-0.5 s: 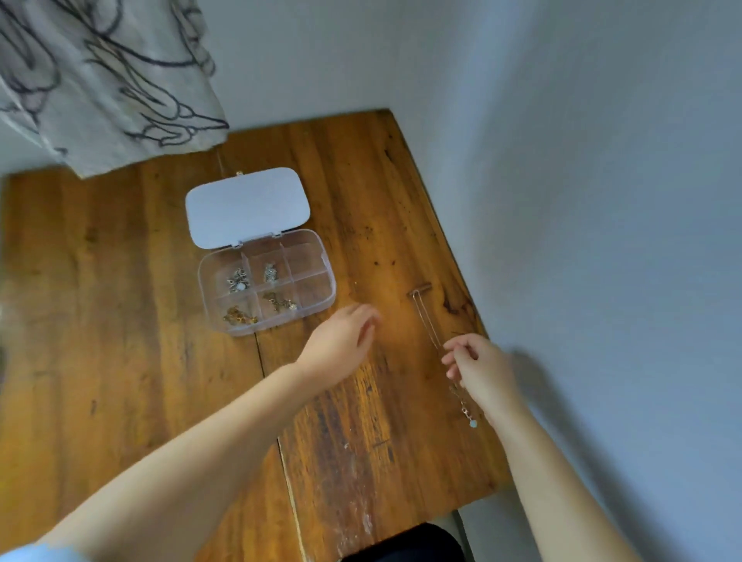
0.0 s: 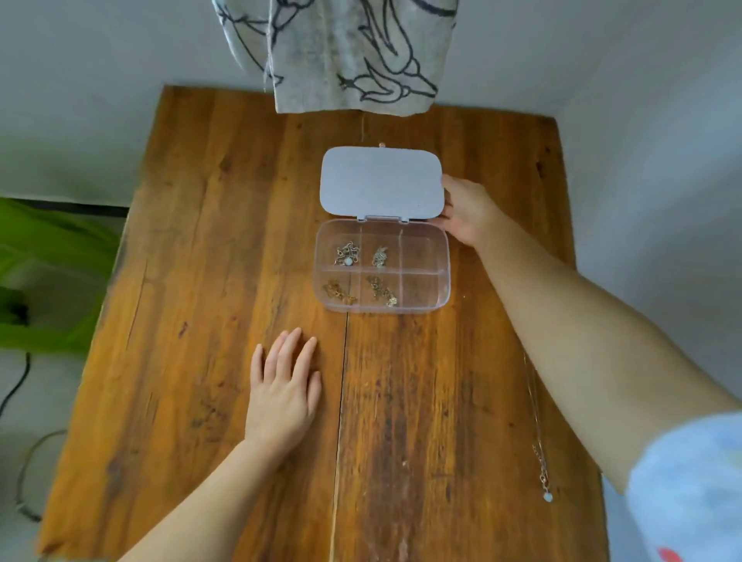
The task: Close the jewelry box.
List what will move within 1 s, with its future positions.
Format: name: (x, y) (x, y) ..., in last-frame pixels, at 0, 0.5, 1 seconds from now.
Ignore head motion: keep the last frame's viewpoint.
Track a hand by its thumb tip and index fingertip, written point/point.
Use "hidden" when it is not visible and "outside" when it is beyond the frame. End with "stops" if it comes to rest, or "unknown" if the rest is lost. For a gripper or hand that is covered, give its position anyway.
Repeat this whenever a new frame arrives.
clear plastic jewelry box with white lid: (383, 232) (387, 227) (381, 269)
right hand: (430, 180)/(426, 182) (462, 166)/(449, 157) (452, 294)/(432, 264)

